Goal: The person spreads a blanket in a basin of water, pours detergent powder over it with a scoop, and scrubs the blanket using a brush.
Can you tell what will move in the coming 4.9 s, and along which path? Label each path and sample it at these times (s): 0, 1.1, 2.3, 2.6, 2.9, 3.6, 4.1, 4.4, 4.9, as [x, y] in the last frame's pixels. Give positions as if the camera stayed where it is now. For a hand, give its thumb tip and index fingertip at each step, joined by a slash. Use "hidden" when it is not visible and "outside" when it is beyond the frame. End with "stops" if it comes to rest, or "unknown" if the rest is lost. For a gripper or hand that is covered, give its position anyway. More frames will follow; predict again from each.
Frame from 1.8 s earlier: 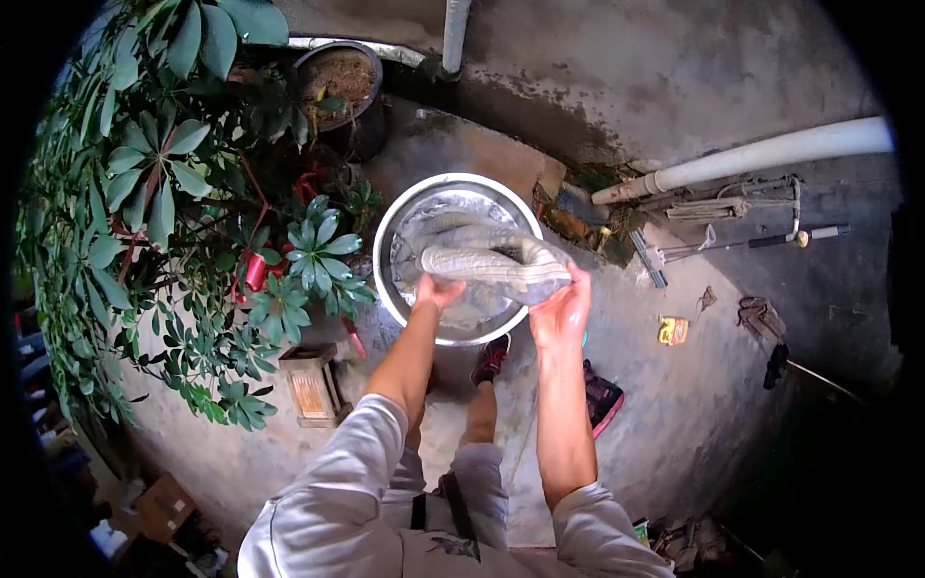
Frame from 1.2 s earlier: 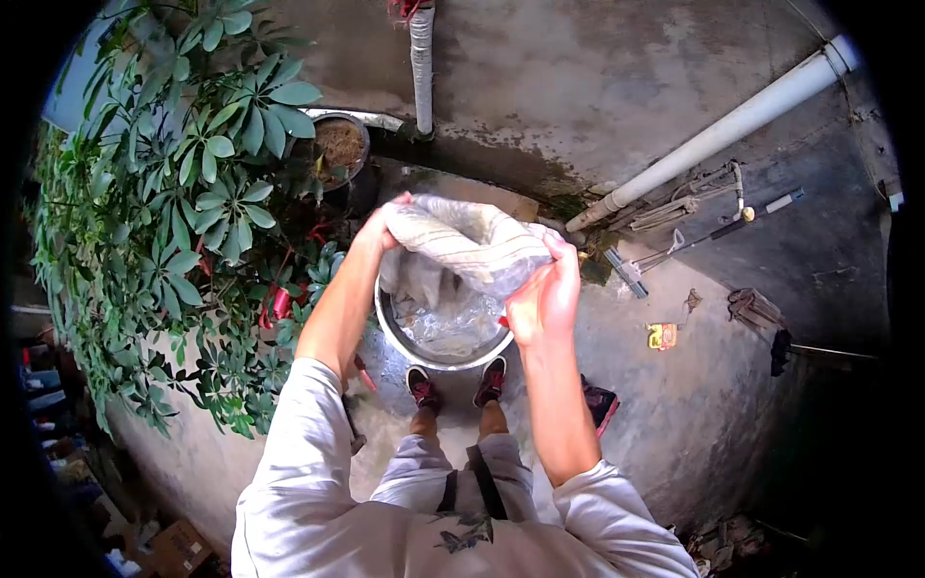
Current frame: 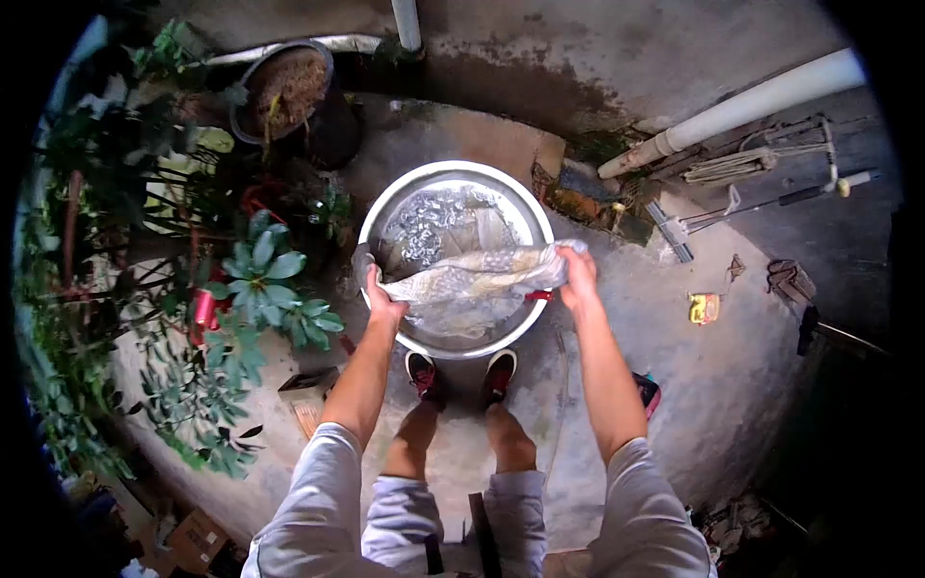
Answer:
gray and beige patterned blanket: [470, 279] [454, 269] [452, 293] [458, 278] [457, 273] [455, 288] stops
left hand: [375, 263]/[399, 262] [408, 257]/[410, 254] [432, 304]/[438, 293] [434, 256]/[435, 240] [428, 221]/[430, 209] [391, 283]/[393, 277] [348, 255]/[345, 249] [386, 278]/[381, 267] [425, 297]/[421, 282]
right hand: [559, 249]/[559, 242] [482, 280]/[480, 272] [474, 255]/[470, 249] [498, 268]/[492, 266] [498, 283]/[492, 280] [467, 296]/[466, 292] [472, 311]/[472, 297] [472, 347]/[466, 340] [501, 241]/[514, 241]

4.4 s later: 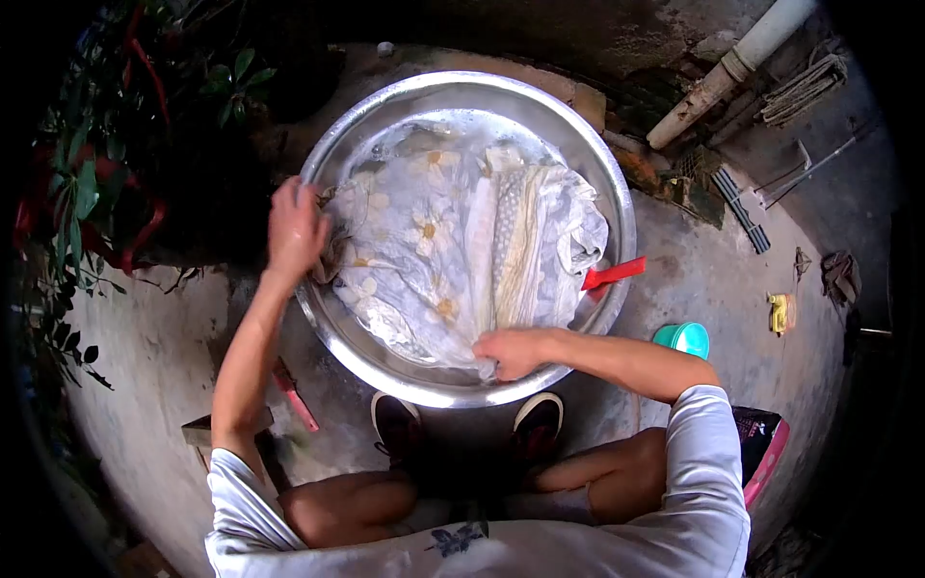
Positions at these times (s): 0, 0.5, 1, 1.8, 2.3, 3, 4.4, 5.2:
left hand: [322, 215]/[313, 188] [401, 272]/[398, 249] [350, 142]/[345, 139] [360, 232]/[356, 221] [435, 262]/[436, 234] [518, 308]/[510, 298] [420, 263]/[422, 256] [355, 249]/[326, 228]
right hand: [492, 376]/[481, 361] [541, 180]/[560, 186] [584, 191]/[598, 194] [578, 176]/[585, 183] [557, 197]/[566, 177] [566, 187]/[561, 190] [475, 251]/[456, 220] [455, 315]/[451, 311]

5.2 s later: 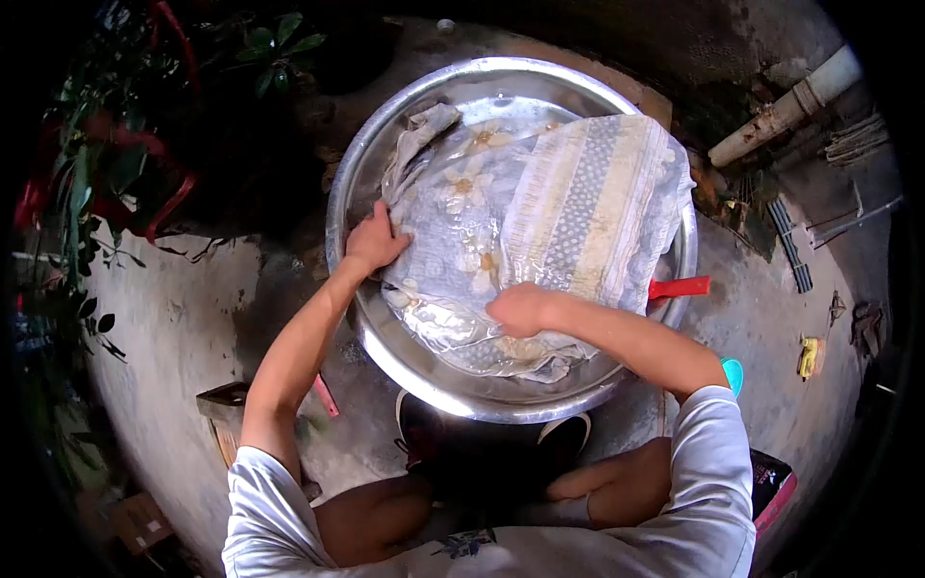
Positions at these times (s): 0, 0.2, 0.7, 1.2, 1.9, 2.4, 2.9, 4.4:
gray and beige patterned blanket: [523, 238] [526, 243] [533, 241] [540, 244] [543, 247] [545, 232] [536, 230] [531, 241]
left hand: [410, 238]/[378, 212] [410, 250]/[384, 234] [445, 273]/[411, 235] [501, 276]/[495, 261] [420, 197]/[432, 214] [451, 138]/[439, 121] [463, 128]/[463, 108] [528, 353]/[531, 341]
right hand: [510, 323]/[506, 317] [513, 296]/[509, 291] [507, 290]/[503, 286] [501, 248]/[504, 241] [459, 269]/[461, 241] [534, 286]/[532, 266] [554, 269]/[552, 256] [545, 181]/[558, 188]

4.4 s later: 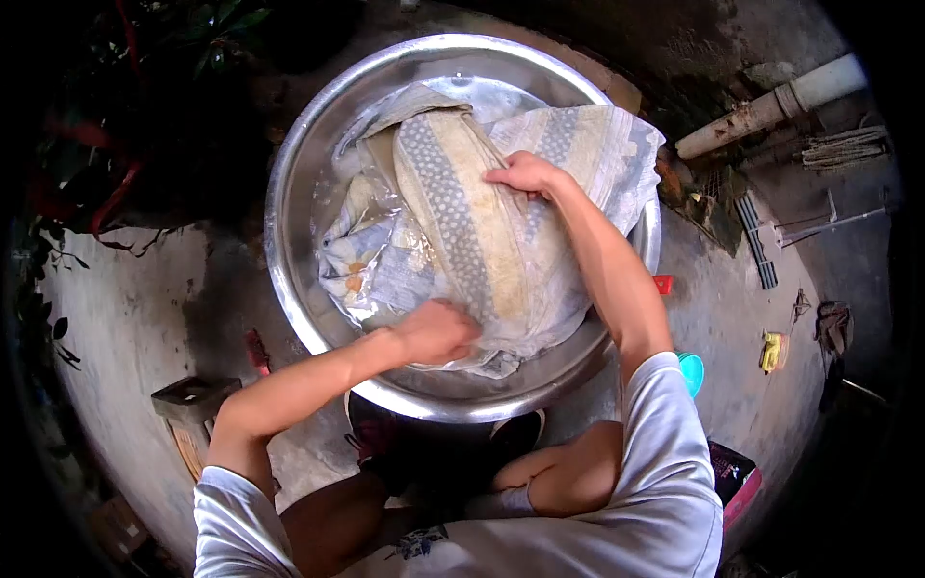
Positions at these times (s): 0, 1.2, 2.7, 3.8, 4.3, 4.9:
gray and beige patterned blanket: [470, 231] [474, 224] [480, 227] [482, 217] stops
left hand: [467, 351]/[469, 337] [463, 311]/[474, 282] [471, 193]/[471, 182] [514, 360]/[521, 346] [540, 358]/[548, 346] [524, 362]/[530, 353]
right hand: [490, 166]/[504, 174] [505, 184]/[518, 166] [507, 275]/[506, 257] [693, 378]/[698, 377] [675, 367]/[680, 368] [700, 389]/[695, 402]

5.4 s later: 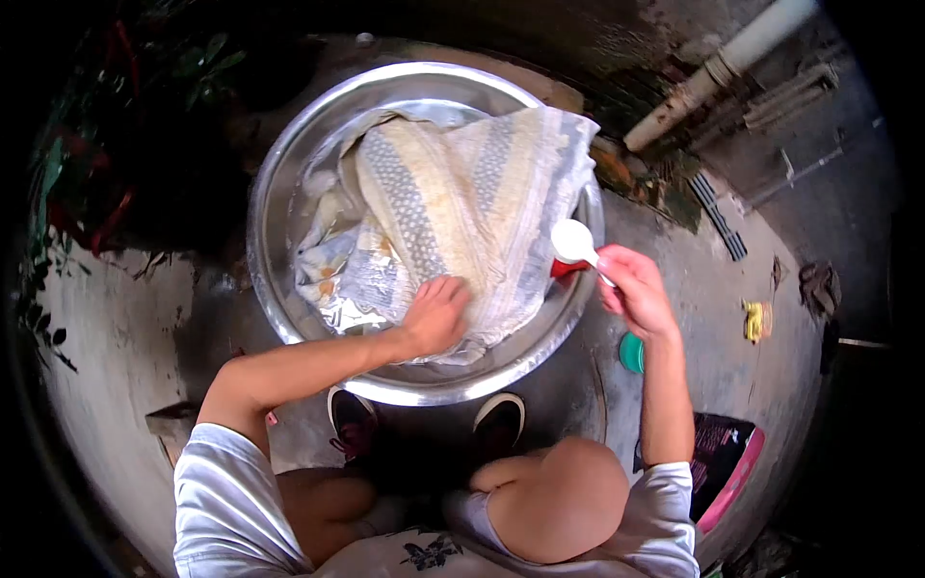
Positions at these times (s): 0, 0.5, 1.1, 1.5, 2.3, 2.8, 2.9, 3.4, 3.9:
small white scoop: [575, 243] [445, 124] [466, 176] [511, 218] [644, 341] [656, 343] [662, 348] [559, 289] [501, 271]
right hand: [614, 267]/[609, 274] [460, 122]/[466, 129] [476, 169]/[483, 176] [538, 216]/[539, 225] [646, 327]/[646, 338] [663, 349]/[663, 358] [669, 355]/[670, 364] [583, 302]/[583, 313] [516, 273]/[518, 282]

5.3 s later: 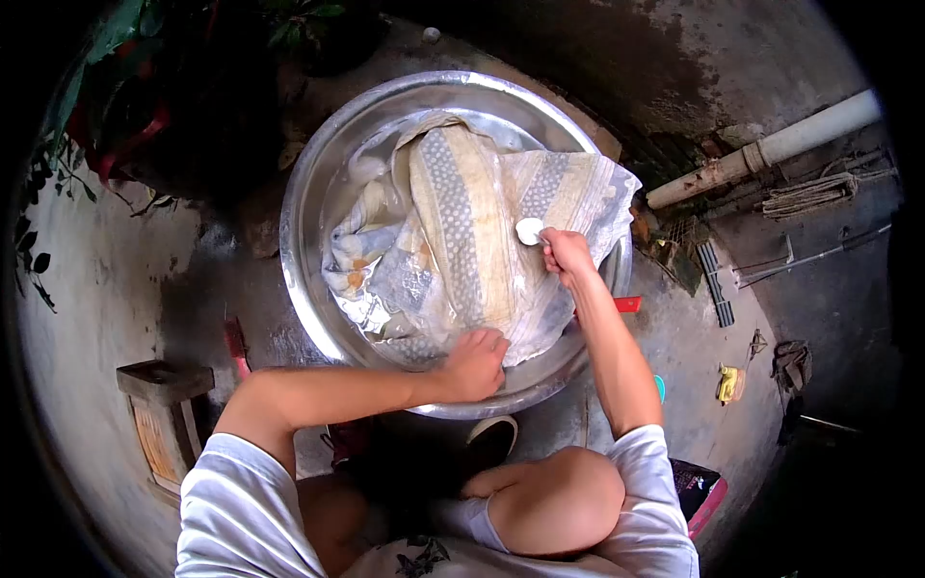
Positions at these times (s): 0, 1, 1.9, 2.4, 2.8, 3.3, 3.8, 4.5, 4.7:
red scrub brush: [622, 305] [622, 305] [599, 269] [570, 228] [594, 264] [601, 303] [597, 300] [591, 296] [576, 279]
left hand: [496, 371]/[504, 345] [516, 354]/[529, 326] [510, 337]/[517, 313] [482, 332]/[493, 319] [485, 362]/[493, 350] [487, 358]/[496, 350] [483, 368]/[493, 354] [505, 365]/[511, 352] [510, 360]/[519, 345]
right hand: [543, 230]/[545, 238] [626, 315]/[639, 295] [628, 296]/[626, 288] [570, 257]/[576, 247] [614, 292]/[611, 267] [620, 308]/[620, 305] [578, 309]/[579, 307] [607, 306]/[617, 291] [594, 293]/[604, 283]

